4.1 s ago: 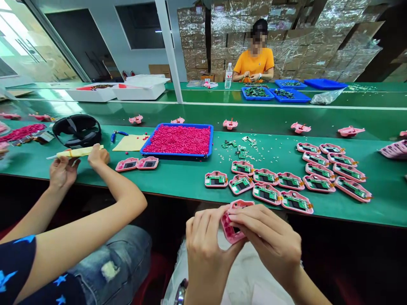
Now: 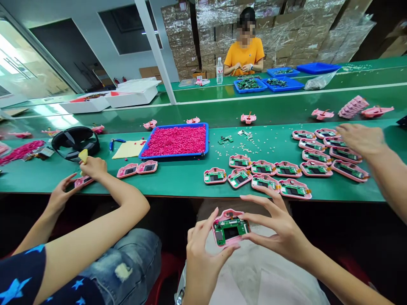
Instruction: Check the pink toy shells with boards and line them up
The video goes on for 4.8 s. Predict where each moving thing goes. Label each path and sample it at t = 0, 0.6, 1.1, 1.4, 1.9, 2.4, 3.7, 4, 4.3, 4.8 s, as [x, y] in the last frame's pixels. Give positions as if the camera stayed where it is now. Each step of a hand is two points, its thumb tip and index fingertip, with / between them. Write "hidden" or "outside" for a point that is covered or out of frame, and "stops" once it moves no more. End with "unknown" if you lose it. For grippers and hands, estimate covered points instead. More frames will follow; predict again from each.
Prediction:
pink toy shell: [230, 229] [235, 230] [233, 224] [211, 190] [214, 178] stops
pink toy shell: [148, 167] [148, 167] [148, 167] [148, 167] [148, 167] [156, 171] [188, 190] [193, 194] [212, 214] [224, 224]
green circuit board: [230, 230] [235, 230] [233, 224] [212, 190] [214, 178] stops
left hand: [237, 243]/[216, 210] [231, 227]/[230, 216] [226, 219]/[221, 208] [206, 187]/[202, 187] [195, 168]/[182, 162] [170, 175]/[165, 173] [185, 197]/[183, 180] [190, 200]/[183, 186] [215, 225]/[202, 205] [230, 234]/[214, 210]
right hand: [244, 231]/[238, 218] [245, 236]/[240, 215] [241, 223]/[236, 211] [249, 223]/[244, 210] [262, 202]/[255, 195] [233, 165]/[227, 163] [226, 184]/[227, 185] [222, 197]/[221, 195] [212, 213]/[208, 213] [221, 215]/[215, 219]

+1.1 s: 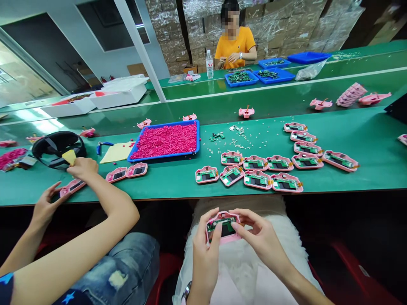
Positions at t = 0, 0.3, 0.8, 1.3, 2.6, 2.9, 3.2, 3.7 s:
pink toy shell: [223, 227] [202, 192] [204, 179] stops
pink toy shell: [137, 170] [137, 170] [137, 170] [146, 175] [182, 192] [186, 195] [204, 216] [216, 226]
green circuit board: [223, 227] [202, 192] [204, 179] stops
left hand: [217, 221]/[213, 209] [197, 188]/[193, 188] [185, 169]/[171, 164] [160, 178]/[155, 176] [177, 200]/[174, 183] [182, 203]/[174, 189] [205, 228]/[192, 208] [220, 238]/[204, 214]
right hand: [232, 224]/[228, 211] [241, 223]/[235, 210] [252, 201]/[246, 194] [224, 163]/[218, 161] [215, 185]/[218, 186] [211, 199]/[212, 196] [200, 218]/[196, 218] [210, 219]/[203, 224]

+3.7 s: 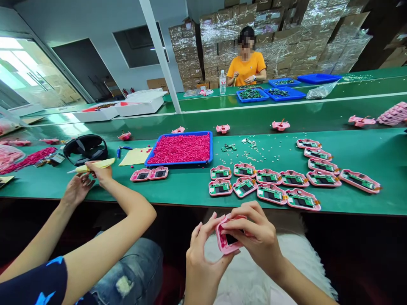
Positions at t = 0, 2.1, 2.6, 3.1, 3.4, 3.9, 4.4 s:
pink toy shell: [231, 235] hidden hidden [224, 229] [231, 228] [237, 238] [237, 244]
green circuit board: hidden [237, 153] [241, 156] [243, 155] [231, 229] [236, 239] [236, 245]
right hand: [228, 226]/[222, 229] [238, 152]/[236, 150] [247, 147]/[242, 145] [249, 160]/[249, 160] [247, 229]/[241, 220] [251, 242]/[242, 228] [251, 248]/[241, 238]

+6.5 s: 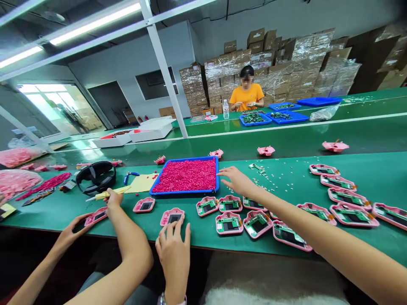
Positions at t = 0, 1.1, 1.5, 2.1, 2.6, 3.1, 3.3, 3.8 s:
pink toy shell: [173, 218] [182, 225] [186, 228] [187, 220] [189, 220] [191, 220] stops
handful of magenta buttons: hidden hidden [202, 172] [235, 177] stops
right hand: [221, 181]/[216, 177] [192, 172]/[196, 174] [194, 168]/[202, 174] [234, 183]/[229, 179] [240, 178]/[237, 178] [242, 176]/[241, 179] [245, 179]/[244, 181] [239, 179]/[235, 170]

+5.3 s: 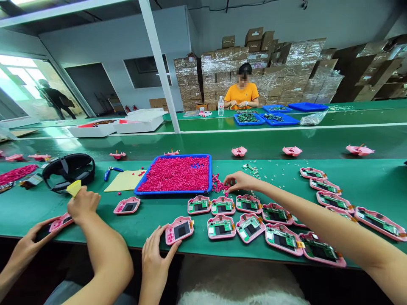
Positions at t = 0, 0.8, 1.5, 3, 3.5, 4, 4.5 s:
right hand: [226, 194]/[224, 188] [210, 178]/[209, 179] [221, 183]/[220, 184] [223, 193]/[220, 196] [216, 186]/[214, 188] [216, 187]/[210, 181] [222, 191]/[219, 194]

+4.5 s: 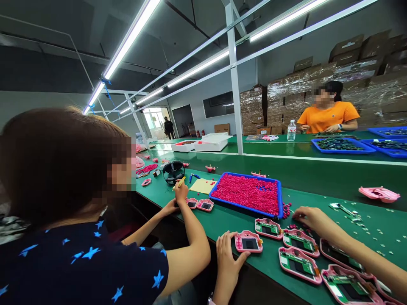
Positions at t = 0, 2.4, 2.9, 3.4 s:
pink toy shell: [249, 242] hidden hidden outside
left hand: [248, 252]/[237, 235] [196, 179]/[199, 177] [208, 186]/[204, 180] outside/[282, 286]

